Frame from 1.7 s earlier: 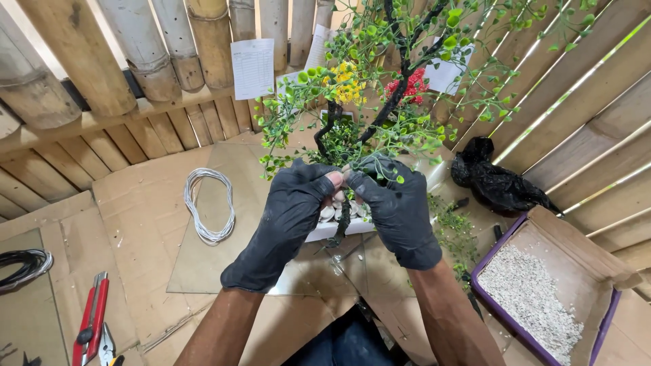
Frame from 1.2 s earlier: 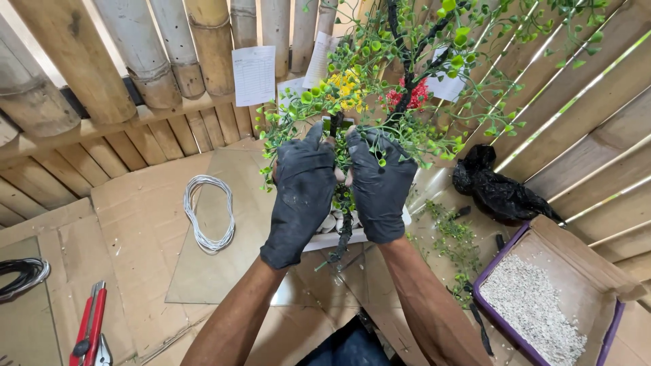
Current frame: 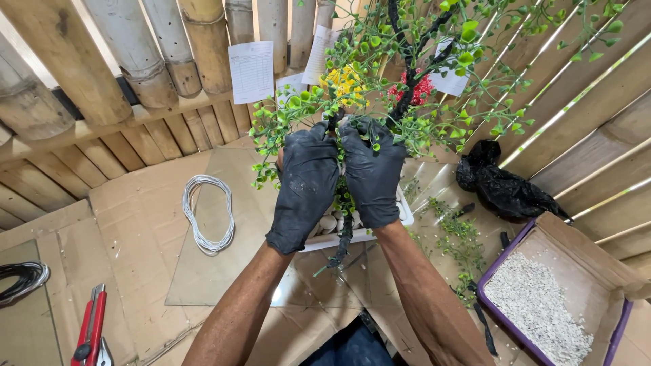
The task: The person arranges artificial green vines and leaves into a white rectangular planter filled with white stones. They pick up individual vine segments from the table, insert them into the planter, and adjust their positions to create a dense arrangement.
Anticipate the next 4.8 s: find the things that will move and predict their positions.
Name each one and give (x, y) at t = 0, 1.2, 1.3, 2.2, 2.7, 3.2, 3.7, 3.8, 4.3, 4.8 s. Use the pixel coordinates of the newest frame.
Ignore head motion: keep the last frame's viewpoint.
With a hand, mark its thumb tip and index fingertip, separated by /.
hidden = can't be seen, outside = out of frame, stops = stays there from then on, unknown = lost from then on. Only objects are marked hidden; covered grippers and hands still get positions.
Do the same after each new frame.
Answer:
left hand: (344, 148)/(314, 130) (354, 152)/(330, 142) (357, 148)/(332, 140) (344, 152)/(331, 131) (332, 147)/(318, 127) (339, 145)/(324, 133) (338, 148)/(331, 136) (334, 143)/(325, 132) (339, 154)/(321, 130) (340, 155)/(331, 137)
right hand: (346, 124)/(347, 125) (351, 130)/(350, 130) (351, 132)/(351, 130) (341, 137)/(349, 122) (338, 136)/(348, 115) (342, 129)/(341, 124) (342, 126)/(338, 124) (342, 126)/(339, 125) (350, 125)/(349, 116) (358, 133)/(351, 124)

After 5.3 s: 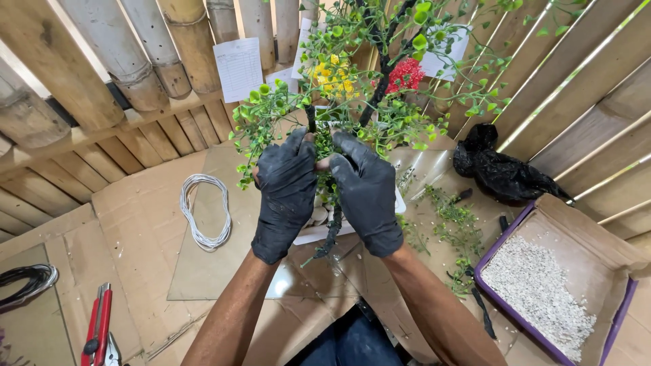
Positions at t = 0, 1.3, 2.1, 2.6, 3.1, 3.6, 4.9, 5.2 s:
green artificial leaf sprig: hidden (465, 245) (465, 245) (453, 241) (451, 238) (456, 247) (425, 292) (421, 308)
left hand: (329, 152)/(315, 132) (283, 284)/(292, 292) (291, 291)/(296, 292) (284, 300)/(285, 291) (285, 300)/(281, 291) (303, 298)/(302, 289) (368, 323)/(366, 300) (366, 318)/(365, 305)
right hand: (335, 153)/(336, 131) (432, 278)/(426, 277) (434, 256)/(438, 256) (432, 253)/(436, 267) (451, 253)/(447, 252) (433, 284)/(430, 272) (382, 304)/(385, 285) (379, 302)/(380, 287)

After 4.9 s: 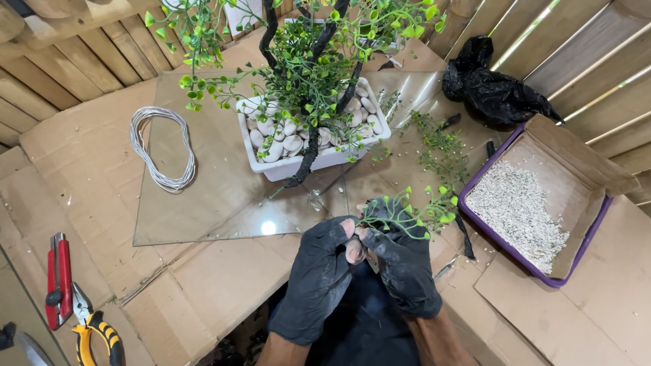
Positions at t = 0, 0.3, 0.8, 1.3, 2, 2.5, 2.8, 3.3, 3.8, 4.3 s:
green artificial leaf sprig: (412, 212) (407, 229) (388, 214) (389, 203) (387, 195) (381, 191) (360, 182) (356, 158) (346, 153) (341, 160)
left hand: (350, 250)/(346, 226) (347, 245)/(345, 230) (330, 248)/(336, 224) (330, 217)/(335, 250) (326, 204)/(327, 242) (299, 180)/(303, 177) (304, 173)/(294, 152) (316, 151)/(307, 139) (313, 159)/(308, 138) (314, 161)/(307, 138)
right hand: (364, 230)/(367, 210) (361, 228)/(362, 213) (356, 227)/(358, 218) (356, 223)/(363, 212) (340, 215)/(342, 217) (331, 196)/(347, 185) (332, 189)/(337, 179) (335, 173)/(346, 162) (331, 155)/(335, 148) (332, 157)/(355, 149)

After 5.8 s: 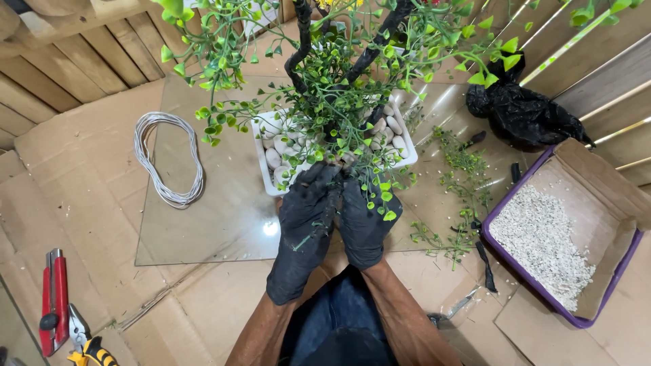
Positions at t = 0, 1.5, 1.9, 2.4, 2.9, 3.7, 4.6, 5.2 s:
green artificial leaf sprig: (374, 179) (362, 204) stops
green artificial leaf sprig: hidden (489, 189) (489, 189) (480, 172) (540, 191) (409, 316) (339, 266) (330, 282)
left hand: (326, 196)/(331, 170) (304, 233)/(303, 228) (304, 234)/(303, 227) (303, 235)/(302, 228) (302, 236)/(303, 229) (374, 283)/(373, 304) (318, 263)/(326, 252) (345, 267)/(345, 267)
right hand: (345, 184)/(362, 177) (428, 227)/(429, 224) (444, 194)/(447, 174) (454, 178)/(455, 172) (500, 150)/(499, 146) (374, 257)/(368, 248) (364, 268)/(365, 253) (357, 260)/(353, 256)

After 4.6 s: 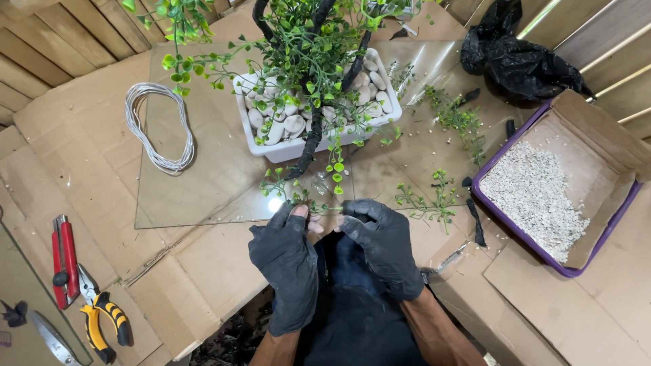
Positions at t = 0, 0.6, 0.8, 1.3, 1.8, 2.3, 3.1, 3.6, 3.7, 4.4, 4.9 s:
green artificial leaf sprig: (293, 196) (283, 209) (281, 200) (238, 176) (249, 126) (269, 114) (270, 102) (270, 98) (270, 100) stops
left hand: (300, 218)/(307, 207) (327, 221)/(328, 221) (319, 223)/(323, 222) (296, 182)/(293, 202) (296, 149)/(292, 154) (298, 147)/(291, 137) (307, 142)/(300, 122) (311, 132)/(301, 128) (310, 141)/(303, 124) (311, 147)/(307, 127) (306, 143)/(309, 128)
right hand: (343, 219)/(344, 206) (334, 210)/(331, 208) (332, 209)/(329, 199) (314, 206)/(314, 200) (324, 214)/(320, 213) (340, 176)/(336, 169) (314, 159)/(304, 172) (316, 161)/(307, 174) (316, 161)/(306, 174) (313, 172)/(315, 155) (329, 156)/(321, 150)

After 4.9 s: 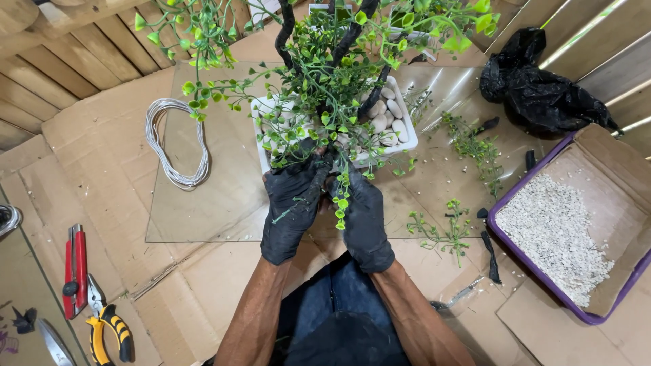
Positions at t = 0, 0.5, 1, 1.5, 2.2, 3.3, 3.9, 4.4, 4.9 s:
left hand: (320, 167)/(324, 153) (319, 168)/(315, 143) (317, 179)/(314, 156) (319, 173)/(317, 162) (319, 174)/(317, 165) (315, 172)/(312, 155) (320, 176)/(314, 154) (304, 172)/(299, 157) (311, 167)/(305, 157)
right hand: (342, 183)/(335, 177) (341, 181)/(329, 179) (346, 174)/(331, 172) (334, 179)/(330, 166) (338, 178)/(334, 162) (341, 177)/(341, 158) (337, 175)/(335, 159) (331, 179)/(334, 160) (343, 184)/(340, 165)

